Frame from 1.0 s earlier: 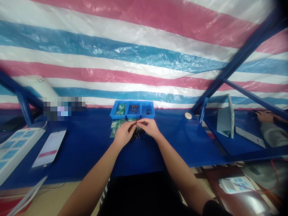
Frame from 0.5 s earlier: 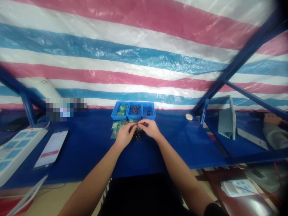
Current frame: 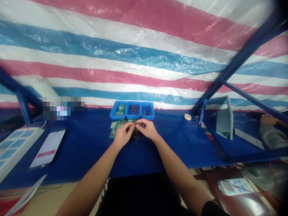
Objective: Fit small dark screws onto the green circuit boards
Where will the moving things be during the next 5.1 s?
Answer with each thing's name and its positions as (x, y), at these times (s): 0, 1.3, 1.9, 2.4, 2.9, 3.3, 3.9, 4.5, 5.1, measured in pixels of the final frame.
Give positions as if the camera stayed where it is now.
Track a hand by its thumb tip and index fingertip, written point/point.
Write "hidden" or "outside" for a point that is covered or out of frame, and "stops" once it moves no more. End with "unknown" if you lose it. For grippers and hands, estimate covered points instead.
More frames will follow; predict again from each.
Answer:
small green circuit board: (135, 124) (148, 114) hidden hidden hidden hidden hidden hidden hidden
small green circuit board: hidden hidden hidden (145, 122) (136, 123) stops
right hand: (137, 125)/(135, 124) (148, 114)/(148, 112) (145, 123)/(142, 120) (145, 122)/(144, 123) (138, 125)/(137, 122) stops

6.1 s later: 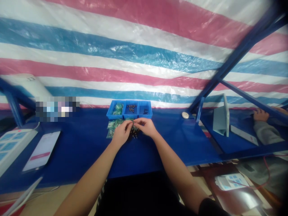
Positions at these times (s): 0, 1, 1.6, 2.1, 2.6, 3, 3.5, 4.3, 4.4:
small green circuit board: hidden hidden hidden hidden hidden hidden (141, 126) (134, 122) (134, 122)
right hand: (134, 125)/(134, 121) (135, 125)/(133, 122) (134, 126)/(133, 122) (136, 120)/(136, 117) (142, 122)/(140, 121) (141, 128)/(142, 127) (142, 126)/(142, 126) (135, 125)/(134, 122) (135, 125)/(134, 121)

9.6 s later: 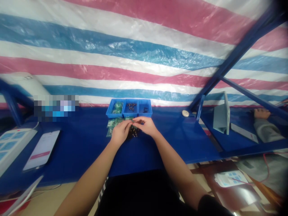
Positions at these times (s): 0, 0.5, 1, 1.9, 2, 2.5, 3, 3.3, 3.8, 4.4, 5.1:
small green circuit board: hidden hidden hidden hidden hidden (144, 118) (135, 121) stops
right hand: (134, 124)/(133, 120) (134, 124)/(133, 120) (134, 124)/(132, 121) (142, 125)/(141, 124) (141, 126)/(140, 124) (144, 119)/(142, 119) (137, 123)/(135, 123) stops

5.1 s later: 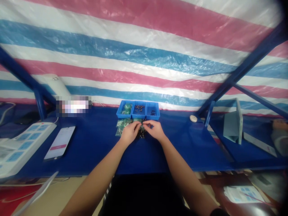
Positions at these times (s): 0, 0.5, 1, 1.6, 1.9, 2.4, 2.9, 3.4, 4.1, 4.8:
right hand: (145, 126)/(143, 124) (145, 126)/(143, 123) (145, 125)/(144, 123) (145, 125)/(144, 122) (145, 125)/(144, 123) (145, 124)/(144, 122) (144, 125)/(143, 123) (144, 125)/(143, 123) (145, 125)/(143, 122) (151, 119)/(153, 111)

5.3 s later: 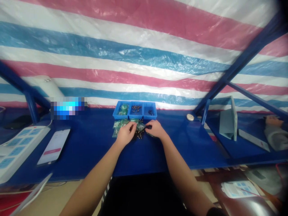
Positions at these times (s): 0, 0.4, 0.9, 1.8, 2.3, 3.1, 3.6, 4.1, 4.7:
small green circuit board: hidden (147, 121) (139, 125) stops
right hand: (146, 129)/(145, 127) (148, 122)/(147, 121) (140, 126)/(140, 125) stops

